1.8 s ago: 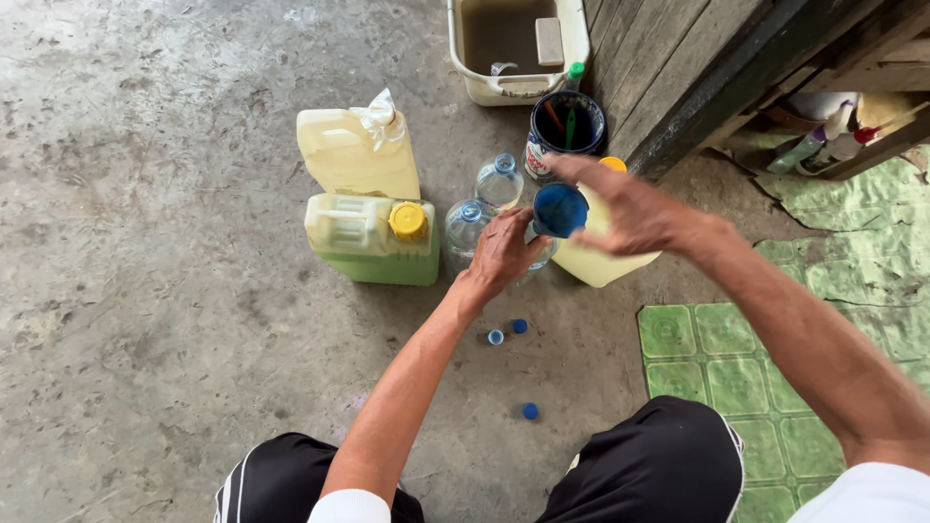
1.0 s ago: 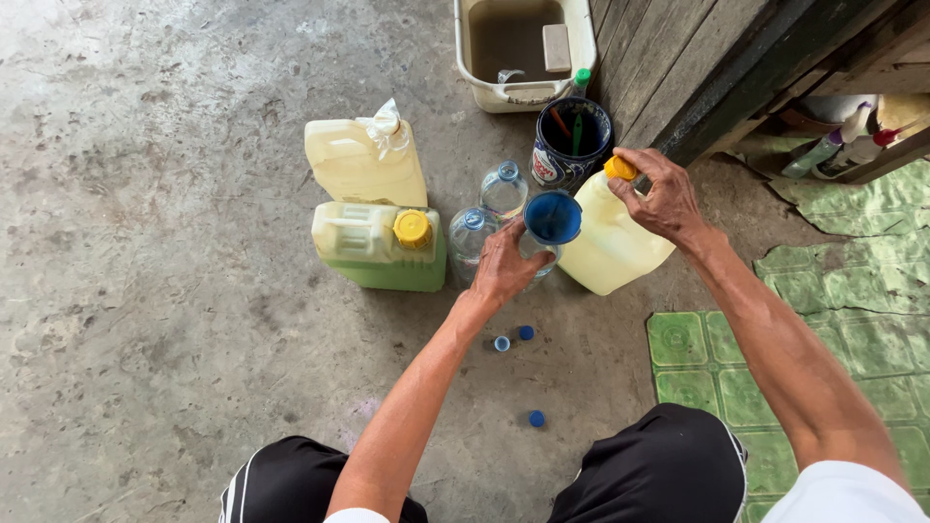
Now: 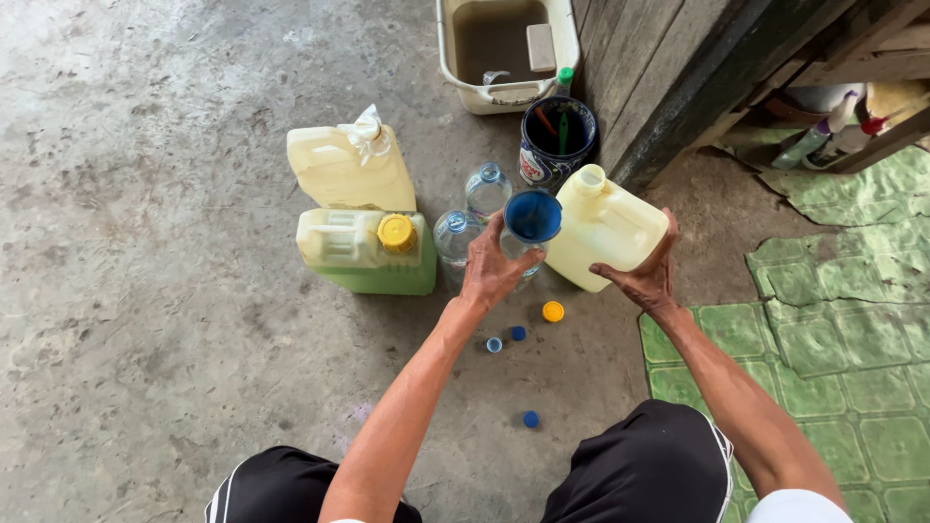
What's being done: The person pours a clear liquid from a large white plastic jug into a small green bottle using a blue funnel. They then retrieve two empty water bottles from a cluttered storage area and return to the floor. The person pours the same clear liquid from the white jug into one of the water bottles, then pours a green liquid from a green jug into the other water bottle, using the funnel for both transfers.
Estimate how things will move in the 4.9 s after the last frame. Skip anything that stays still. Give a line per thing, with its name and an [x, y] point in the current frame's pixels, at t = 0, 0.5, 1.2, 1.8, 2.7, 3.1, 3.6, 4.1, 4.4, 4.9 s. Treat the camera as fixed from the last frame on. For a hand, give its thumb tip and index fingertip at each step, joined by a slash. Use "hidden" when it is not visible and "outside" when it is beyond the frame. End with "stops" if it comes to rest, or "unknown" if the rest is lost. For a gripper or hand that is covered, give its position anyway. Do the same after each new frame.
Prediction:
pale yellowish-white plastic jug: [604, 232] [615, 260] [561, 233] [512, 233] [480, 235] [472, 235] [468, 240] [464, 245] [457, 247] [452, 252]
left hand: [542, 254]/[518, 208] [555, 263]/[504, 188] [568, 252]/[536, 186] [571, 251]/[541, 185] stops
right hand: [591, 270]/[662, 209] [635, 284]/[702, 214] [705, 292]/[709, 200] [711, 293]/[683, 198] [703, 275]/[659, 193] [702, 275]/[653, 192] [699, 272]/[653, 192] stops

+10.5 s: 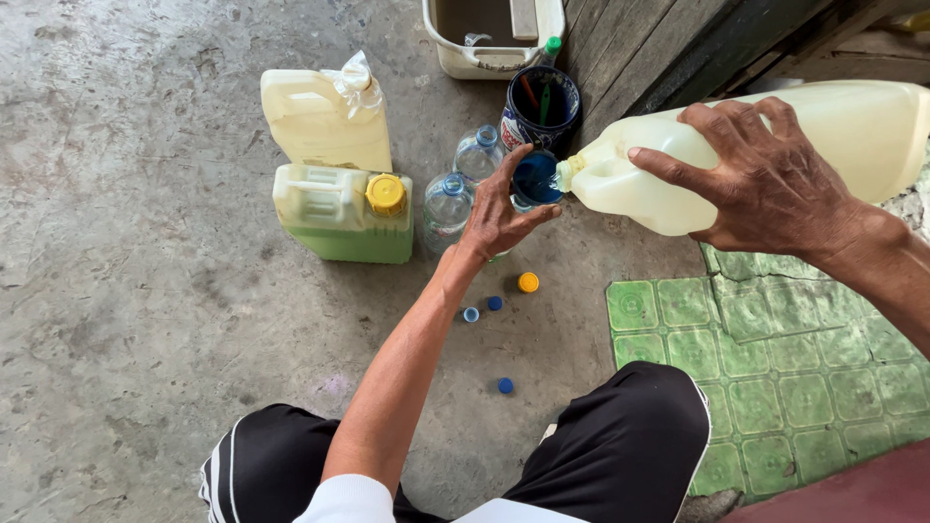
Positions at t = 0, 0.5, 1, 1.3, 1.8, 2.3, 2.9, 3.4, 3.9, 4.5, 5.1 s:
pale yellowish-white plastic jug: [700, 170] [704, 165] [703, 161] [703, 157] [702, 154] [703, 150] [709, 146] [714, 140] [718, 136] [726, 131] [686, 186]
right hand: [680, 230]/[630, 159] [683, 221]/[630, 159] [683, 218]/[623, 155] [687, 215]/[620, 156] [683, 211]/[616, 152] [685, 211]/[614, 151] [689, 212]/[604, 154] [691, 202]/[595, 155] [686, 208]/[586, 159] [670, 194]/[571, 162] [702, 240]/[736, 123]

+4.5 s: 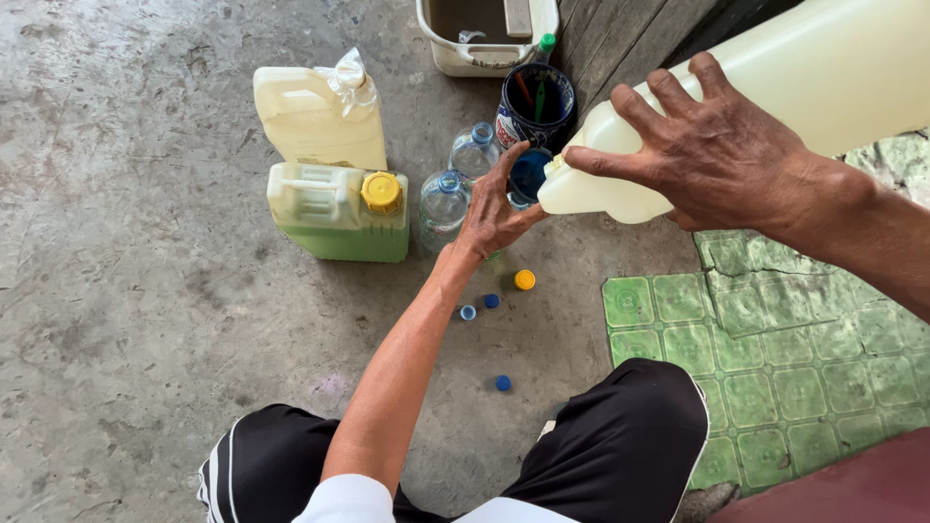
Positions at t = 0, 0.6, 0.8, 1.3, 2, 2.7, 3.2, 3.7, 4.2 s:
pale yellowish-white plastic jug: [719, 123] [682, 175] [670, 207] [661, 200] [687, 199] [693, 269] [721, 274] [708, 305] [763, 250]
orange jug cap: [523, 279] [523, 279] [523, 279] [523, 279] [542, 276] [583, 223] [633, 220] [660, 241] [710, 169]
left hand: [555, 209]/[524, 143] [551, 221]/[517, 142] [550, 230]/[518, 147] [552, 242]/[480, 168] [540, 281]/[529, 261] [584, 237]/[572, 226] [643, 223]/[606, 222] [621, 256]/[656, 238] [684, 232]/[673, 162]
right hand: [665, 187]/[566, 157] [697, 232]/[728, 115] [659, 241]/[731, 165] [631, 235]/[708, 212] [651, 230]/[733, 217] [655, 312]/[723, 266] [671, 320]/[724, 270] [677, 341]/[731, 276] [714, 300]/[803, 232]

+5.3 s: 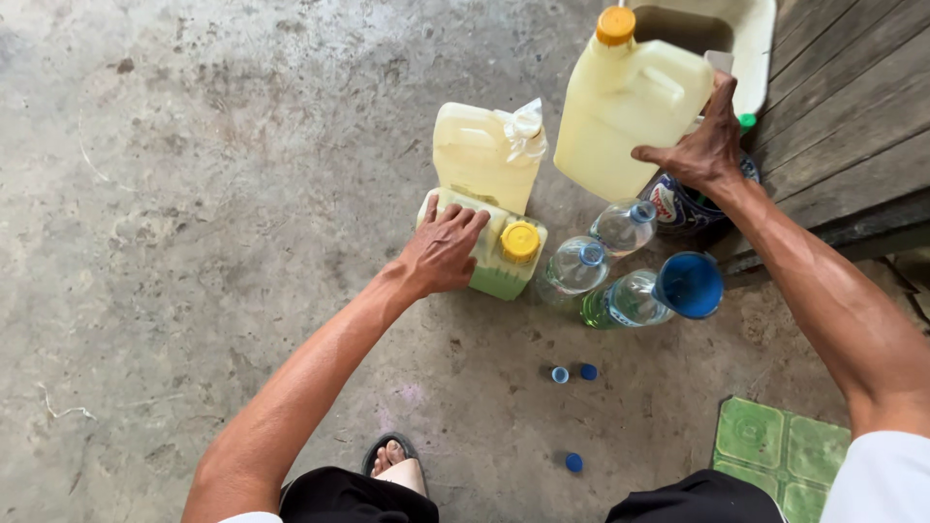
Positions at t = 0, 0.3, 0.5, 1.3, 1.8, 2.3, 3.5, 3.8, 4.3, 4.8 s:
pale yellowish-white plastic jug: [628, 116] [616, 142] [618, 155] [672, 126] stops
orange jug cap: [615, 25] [604, 67] [616, 83] [672, 61] stops
jug of green liquid: [484, 245] [485, 247] [487, 249] [501, 295] [626, 428] [745, 354] [757, 348] [764, 345] [796, 352] [799, 352]
yellow jug cap: [520, 240] [520, 240] [523, 245] [539, 276] [658, 382] [772, 304] [801, 290] [797, 302] hidden hidden
left hand: [467, 262]/[480, 217] [474, 261]/[473, 229] [481, 262]/[473, 229] [512, 321]/[489, 296] [616, 422]/[601, 414] [750, 364]/[743, 358] [819, 305]/[826, 268] [807, 314]/[818, 281] [820, 313]/[817, 288] [817, 307]/[805, 289]
right hand: [634, 150]/[700, 78] [623, 181]/[672, 105] [631, 199]/[672, 127] [686, 397]/[685, 392] [743, 401]/[741, 389] [755, 311]/[809, 305] [774, 358]/[809, 345] [789, 362]/[801, 343] [837, 360]/[843, 344] [836, 355]/[842, 345]

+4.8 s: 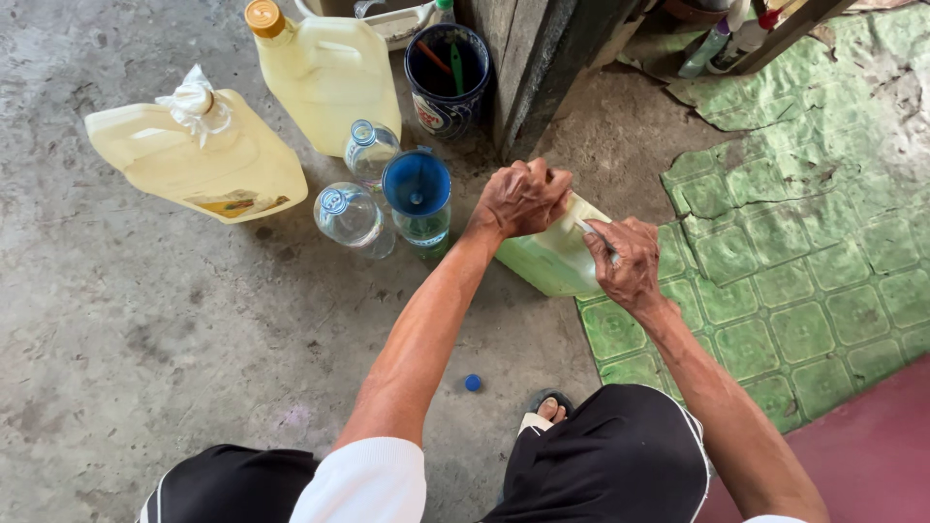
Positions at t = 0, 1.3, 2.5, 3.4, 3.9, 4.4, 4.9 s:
left hand: [563, 192]/[547, 179] [555, 200]/[536, 174] [536, 201]/[532, 184] [526, 210]/[538, 177] [529, 204]/[521, 189] [548, 203]/[525, 186] [533, 199]/[534, 168]

